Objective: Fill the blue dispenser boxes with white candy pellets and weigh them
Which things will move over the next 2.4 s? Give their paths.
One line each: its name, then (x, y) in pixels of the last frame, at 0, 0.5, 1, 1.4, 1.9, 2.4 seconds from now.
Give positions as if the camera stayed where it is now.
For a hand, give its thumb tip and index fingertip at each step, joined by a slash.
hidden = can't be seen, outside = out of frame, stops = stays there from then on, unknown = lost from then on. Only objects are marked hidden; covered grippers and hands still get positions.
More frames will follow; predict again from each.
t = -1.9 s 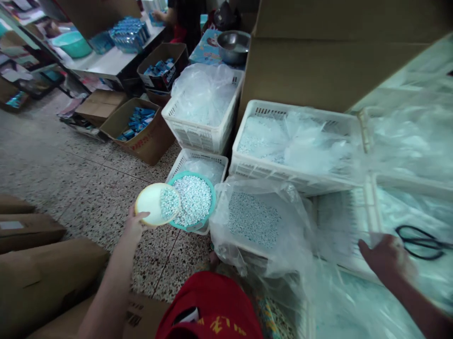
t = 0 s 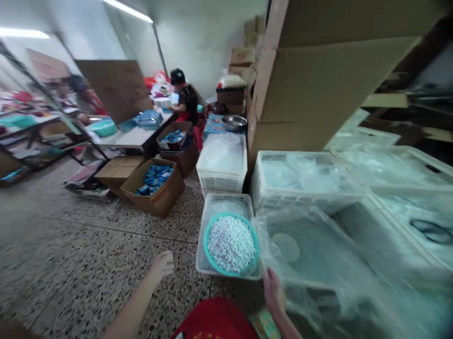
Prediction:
teal basin of white candy pellets: (231, 245) (229, 241) (230, 239) (229, 242) (226, 244) (203, 235)
left hand: (174, 252)/(171, 252) (190, 232)/(188, 230) (217, 209)/(216, 207) (226, 208)/(226, 208) unknown

